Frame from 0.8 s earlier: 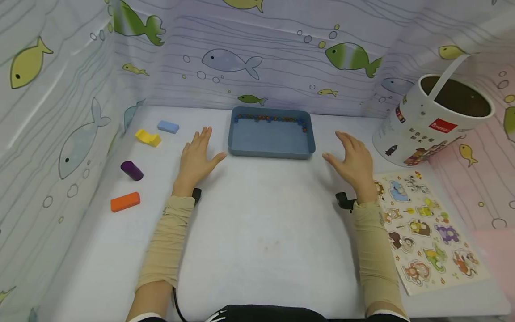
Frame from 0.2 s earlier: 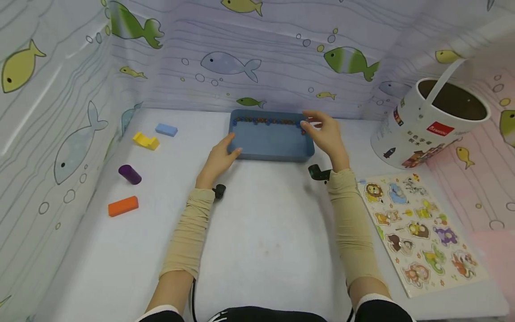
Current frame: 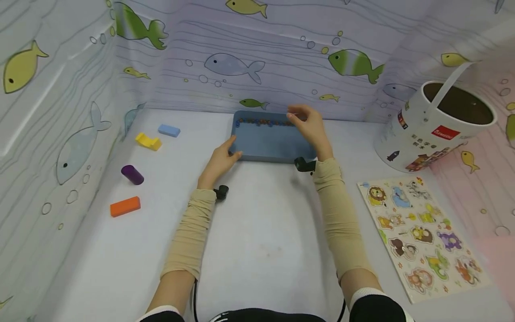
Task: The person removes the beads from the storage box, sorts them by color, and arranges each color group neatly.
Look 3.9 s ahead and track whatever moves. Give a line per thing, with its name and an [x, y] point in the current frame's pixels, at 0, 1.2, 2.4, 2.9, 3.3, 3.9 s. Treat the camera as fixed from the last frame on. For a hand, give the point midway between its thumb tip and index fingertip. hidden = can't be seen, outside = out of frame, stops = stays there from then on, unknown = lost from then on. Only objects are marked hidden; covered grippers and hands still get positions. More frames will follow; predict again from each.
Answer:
blue glass bead: [237, 125] [240, 131] [243, 138] [224, 178] stops
right hand: [283, 111] [233, 122] [235, 136] [216, 179] [217, 182] [245, 135]

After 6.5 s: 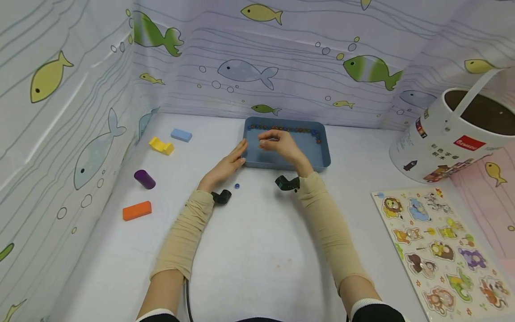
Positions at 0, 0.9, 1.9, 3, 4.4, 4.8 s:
amber glass bead: [261, 143] [234, 203] stops
blue glass bead: hidden hidden hidden hidden [253, 162] [247, 183]
right hand: [255, 141] [228, 206] [263, 122] [247, 128] [248, 159] [242, 184]

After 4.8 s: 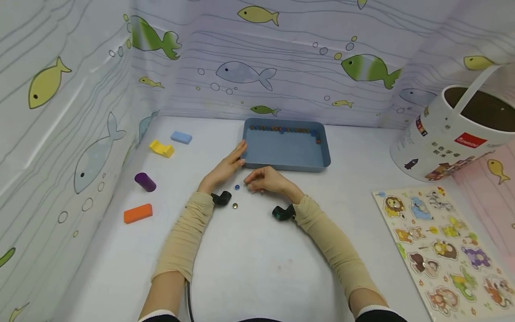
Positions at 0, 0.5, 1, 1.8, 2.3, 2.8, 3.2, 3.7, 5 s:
blue glass bead: [282, 132] [282, 132] [282, 132] [282, 132] [282, 132] [282, 132] [282, 132] [283, 132] [270, 147]
right hand: [241, 186] [240, 189] [243, 180] [240, 185] [240, 185] [265, 130] [278, 119] [279, 127] [266, 147]

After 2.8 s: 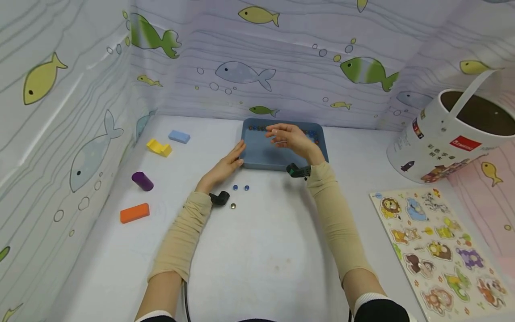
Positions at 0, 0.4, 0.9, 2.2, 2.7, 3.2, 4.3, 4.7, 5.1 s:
blue glass bead: [280, 133] [281, 133] [281, 133] [269, 147] [259, 183] [260, 188] stops
right hand: [265, 130] [277, 119] [277, 127] [265, 147] [254, 185] [252, 192] [261, 155] [258, 125] [251, 126]

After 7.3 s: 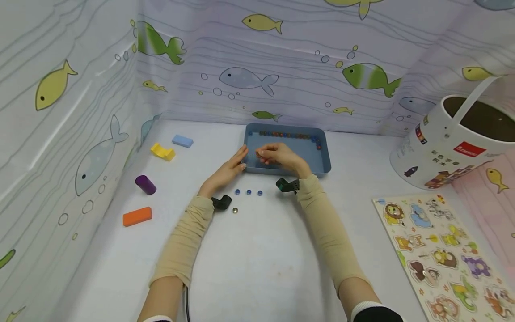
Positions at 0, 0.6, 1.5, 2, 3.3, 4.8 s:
amber glass bead: [258, 154] [250, 202] [247, 210] stops
right hand: [253, 153] [246, 205] [240, 213] [252, 178] [252, 131] [249, 139]

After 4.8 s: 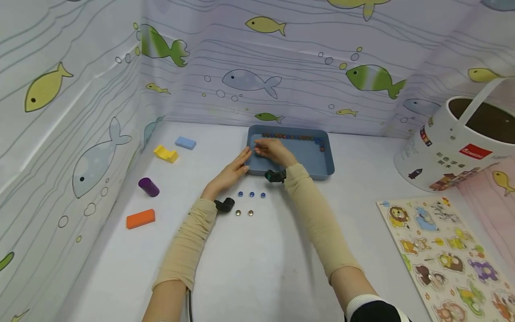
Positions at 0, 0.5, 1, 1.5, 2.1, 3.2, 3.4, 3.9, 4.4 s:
blue glass bead: [257, 145] [270, 147] [272, 176] [273, 194] stops
right hand: [252, 141] [265, 146] [268, 177] [265, 196] [265, 197] [265, 197] [265, 197] [274, 160] [270, 131]

